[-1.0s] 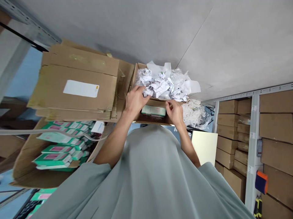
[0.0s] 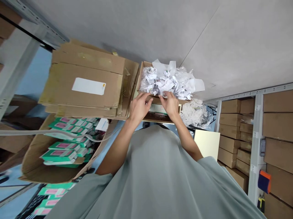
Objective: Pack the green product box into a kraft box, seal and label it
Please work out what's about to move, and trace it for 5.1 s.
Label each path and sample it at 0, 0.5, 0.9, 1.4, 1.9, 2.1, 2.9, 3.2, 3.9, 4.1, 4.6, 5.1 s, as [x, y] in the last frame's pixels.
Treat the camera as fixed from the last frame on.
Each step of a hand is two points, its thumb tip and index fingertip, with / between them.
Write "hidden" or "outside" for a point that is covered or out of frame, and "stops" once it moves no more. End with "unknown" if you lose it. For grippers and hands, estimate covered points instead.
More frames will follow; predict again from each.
small kraft shipping box: [157, 111] [157, 111] [157, 111] [157, 111] [157, 111] [158, 111] [210, 160] [221, 173] [217, 167] [217, 167] [215, 165] [213, 164]
crumpled white paper wad: hidden hidden hidden hidden [153, 109] [152, 109] [203, 148] [214, 162] hidden hidden hidden hidden
crumpled white paper wad: hidden [163, 85] [165, 102] [162, 113] [163, 110] [163, 111] [203, 155] [213, 170] [215, 166] [215, 166] hidden hidden
left hand: [151, 100]/[151, 94] [157, 93]/[158, 86] [164, 108]/[162, 94] [163, 112]/[163, 111] [138, 109]/[135, 105] [138, 112]/[138, 114] [199, 146]/[197, 146] [212, 156]/[210, 155] [209, 164]/[209, 158] [211, 163]/[212, 156] [212, 156]/[212, 156] [209, 154]/[209, 154]
right hand: [160, 95]/[162, 93] [165, 89]/[168, 83] [167, 110]/[168, 102] [162, 113]/[162, 111] [177, 117]/[179, 116] [177, 118]/[177, 120] [208, 172]/[204, 173] [215, 186]/[211, 185] [205, 170]/[207, 169] [207, 170]/[208, 171] [209, 172]/[212, 172] [210, 174]/[208, 171]

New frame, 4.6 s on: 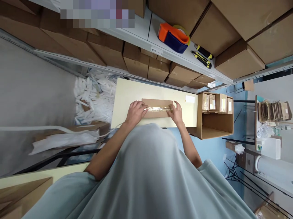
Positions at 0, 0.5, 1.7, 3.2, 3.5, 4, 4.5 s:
orange and blue tape dispenser: [174, 38] [174, 38] [172, 36] [138, 115] [137, 115] [146, 111] hidden
left hand: [147, 109]/[149, 106] [146, 108]/[147, 107] [155, 68]/[160, 70] [130, 112]/[134, 111] [130, 112]/[133, 112] [136, 108]/[139, 110] [136, 107]/[136, 108]
right hand: [167, 111]/[169, 105] [170, 109]/[167, 108] [171, 47]/[174, 38] [143, 125]/[149, 118] [146, 126]/[151, 120] [152, 123]/[158, 120] unknown

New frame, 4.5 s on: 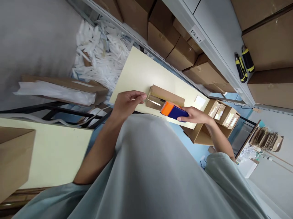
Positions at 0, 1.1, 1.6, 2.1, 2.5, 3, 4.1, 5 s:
small kraft shipping box: [165, 100] [164, 102] [164, 102] [164, 101] [162, 100] [160, 99] [169, 106] [170, 108]
orange and blue tape dispenser: hidden [167, 106] [168, 107] [170, 104] [201, 118] [191, 113] [219, 77] [223, 31]
left hand: [145, 97]/[145, 97] [154, 96]/[149, 92] [156, 96]/[156, 97] [156, 93]/[152, 92] [149, 93]/[149, 91] [148, 93]/[148, 92] [209, 92]/[219, 85] [166, 86]/[167, 76]

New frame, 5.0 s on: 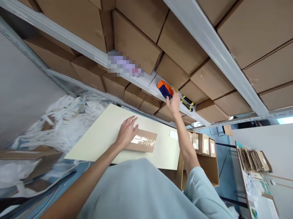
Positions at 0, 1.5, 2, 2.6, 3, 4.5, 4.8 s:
orange and blue tape dispenser: [166, 90] [167, 91] [167, 91] [167, 91] [166, 91] [160, 147] [158, 155]
left hand: [137, 125]/[138, 118] [131, 139]/[116, 133] [123, 138]/[123, 136] [119, 136]/[122, 130] [151, 109]/[154, 104] [157, 162]/[159, 158] [150, 162]/[149, 154]
right hand: [168, 98]/[173, 91] [154, 140]/[159, 140] [154, 145]/[156, 144] [150, 145]/[157, 140] [168, 96]/[172, 91] [163, 154]/[154, 154] [155, 167]/[153, 161]

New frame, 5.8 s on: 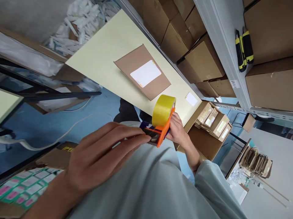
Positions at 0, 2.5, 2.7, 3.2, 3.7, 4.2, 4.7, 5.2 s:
small kraft shipping box: [143, 72] [144, 70] [145, 70] [147, 71] [151, 73] [150, 75] [148, 80] [146, 83]
orange and blue tape dispenser: [159, 122] [165, 112] [155, 110] [181, 113] [171, 102] [166, 108] [161, 113] [174, 104]
left hand: [137, 140]/[162, 135] [152, 89]/[150, 85] [146, 88]/[143, 82] [145, 89]/[142, 82] [136, 80]/[131, 66] [173, 82]/[170, 75] [165, 95]/[166, 91] [157, 105]/[159, 102]
right hand: [154, 134]/[159, 125] [159, 117]/[164, 115] [150, 115]/[155, 113] [175, 117]/[179, 115] [167, 108]/[170, 105] [162, 113]/[164, 111] [161, 118]/[161, 114] [171, 109]/[173, 106]

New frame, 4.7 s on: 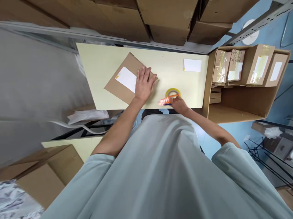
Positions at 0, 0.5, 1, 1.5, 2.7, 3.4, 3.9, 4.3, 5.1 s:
small kraft shipping box: [130, 80] [130, 84] [124, 88] [130, 88] [126, 86] [103, 95] [113, 88] [130, 85] [131, 89]
orange and blue tape dispenser: [170, 98] [176, 81] [173, 88] [167, 100] hidden hidden hidden hidden hidden
left hand: [156, 81]/[157, 75] [157, 95]/[159, 91] [152, 75]/[145, 66] [153, 95]/[155, 86] [153, 95]/[158, 87] unknown
right hand: [172, 102]/[172, 99] [176, 88]/[177, 83] [174, 94]/[174, 90] [171, 103]/[168, 101] unknown

